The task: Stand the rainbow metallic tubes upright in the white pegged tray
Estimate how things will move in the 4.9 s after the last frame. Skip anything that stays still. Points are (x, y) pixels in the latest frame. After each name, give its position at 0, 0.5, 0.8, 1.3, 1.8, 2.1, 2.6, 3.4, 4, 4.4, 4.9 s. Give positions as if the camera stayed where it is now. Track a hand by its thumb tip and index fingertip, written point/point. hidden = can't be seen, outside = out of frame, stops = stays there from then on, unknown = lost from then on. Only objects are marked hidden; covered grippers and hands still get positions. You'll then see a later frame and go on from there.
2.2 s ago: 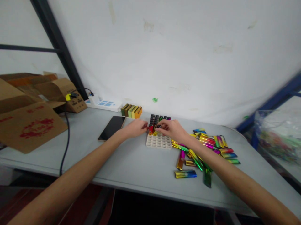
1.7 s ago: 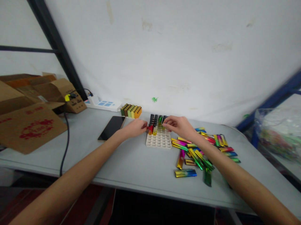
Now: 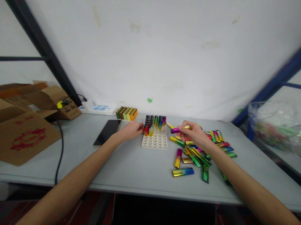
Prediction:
magenta-gold metallic tube: (180, 129) (177, 129) (179, 128) (184, 132) (176, 126) (169, 124) (165, 123) stops
magenta-gold metallic tube: (178, 159) (178, 159) (178, 159) (178, 159) (178, 159) (178, 159) (178, 159) (178, 159) (174, 152) (174, 141) (178, 132)
right hand: (178, 128)/(182, 131) (174, 133)/(169, 130) (173, 130)/(178, 136) (175, 131)/(185, 138) (173, 127)/(173, 131) (167, 121)/(170, 125) (165, 122)/(166, 124) (176, 138)/(174, 138) (180, 152)/(177, 148) (179, 142)/(177, 138) (178, 125)/(176, 125)

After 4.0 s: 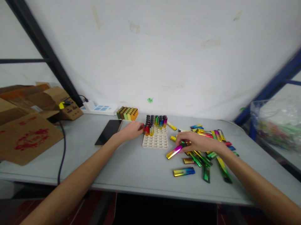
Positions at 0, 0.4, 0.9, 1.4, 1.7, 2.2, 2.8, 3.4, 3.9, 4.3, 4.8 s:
magenta-gold metallic tube: (174, 152) (174, 141) (178, 131) (180, 132) (183, 129) (184, 132) (180, 131) (165, 125) stops
right hand: (181, 152)/(178, 148) (180, 142)/(177, 138) (179, 125)/(176, 124) (177, 125)/(175, 129) (181, 122)/(182, 133) (182, 129)/(185, 136) (179, 124)/(175, 133) (166, 122)/(167, 121) (166, 123)/(166, 124) (165, 126)/(169, 128) (179, 144)/(181, 143)

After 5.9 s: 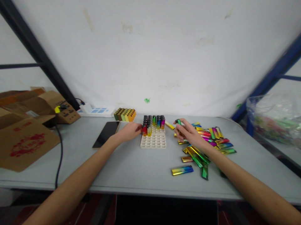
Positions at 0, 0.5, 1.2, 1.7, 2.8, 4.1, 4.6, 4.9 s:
green-gold metallic tube: (178, 124) (182, 129) (166, 121) (155, 122) stops
green-gold metallic tube: hidden hidden hidden hidden hidden hidden (186, 125) (175, 126)
blue-gold metallic tube: hidden hidden (186, 142) (186, 142) (186, 142) (180, 136) (173, 144) (173, 144)
green-gold metallic tube: (195, 157) (195, 157) (195, 157) (195, 157) (195, 157) (208, 171) stops
right hand: (177, 126)/(178, 129) (177, 129)/(183, 136) (164, 117)/(164, 118) (155, 120)/(154, 119) (185, 133)/(184, 133) (191, 143)/(188, 139) (185, 126)/(181, 123) (172, 122)/(176, 126)

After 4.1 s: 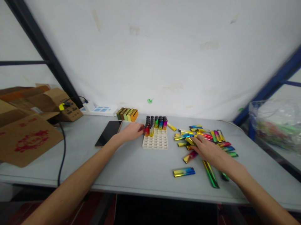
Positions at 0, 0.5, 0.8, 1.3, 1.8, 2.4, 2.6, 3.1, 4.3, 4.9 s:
green-gold metallic tube: hidden (188, 126) (178, 127) (180, 128) (181, 133) (161, 126) (158, 125) stops
blue-gold metallic tube: (182, 137) (175, 145) stops
right hand: (192, 145)/(190, 141) (187, 127)/(184, 125) (175, 123)/(178, 127) (173, 127)/(179, 135) (173, 131)/(178, 138) (162, 121)/(163, 120) (158, 123)/(159, 120) (156, 123)/(157, 121) (185, 135)/(183, 134) (182, 137)/(182, 136)

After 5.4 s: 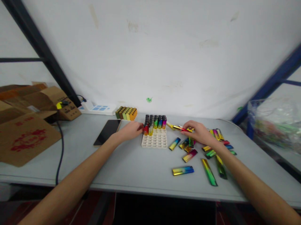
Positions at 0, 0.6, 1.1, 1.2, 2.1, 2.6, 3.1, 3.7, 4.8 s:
red-gold metallic tube: (182, 129) (188, 127) (186, 128) (186, 129) (169, 133) (146, 131) stops
blue-gold metallic tube: (174, 144) (174, 144) (174, 144) (174, 144) (174, 144) (174, 144) (174, 144) (174, 144) (180, 134)
right hand: (181, 132)/(183, 131) (186, 125)/(185, 125) (184, 122)/(183, 129) (184, 122)/(186, 133) (167, 130)/(166, 130) (147, 131)/(149, 130) (144, 131)/(143, 126) (182, 144)/(180, 139) (180, 126)/(177, 131)

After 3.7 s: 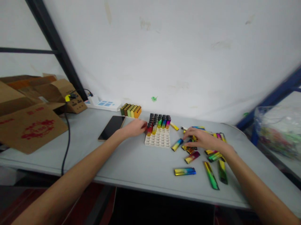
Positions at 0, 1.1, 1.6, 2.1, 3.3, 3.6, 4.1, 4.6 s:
blue-gold metallic tube: (177, 144) (185, 134) (190, 131) (187, 127) (164, 125) stops
green-gold metallic tube: (195, 143) (195, 143) (195, 143) (195, 143) (195, 143) (195, 143) (194, 142) (195, 129)
right hand: (185, 145)/(183, 140) (185, 127)/(181, 131) (183, 128)/(188, 137) (183, 127)/(182, 130) (165, 125)/(162, 118) (181, 127)/(181, 126) (189, 141)/(189, 135) (190, 129)/(189, 127)

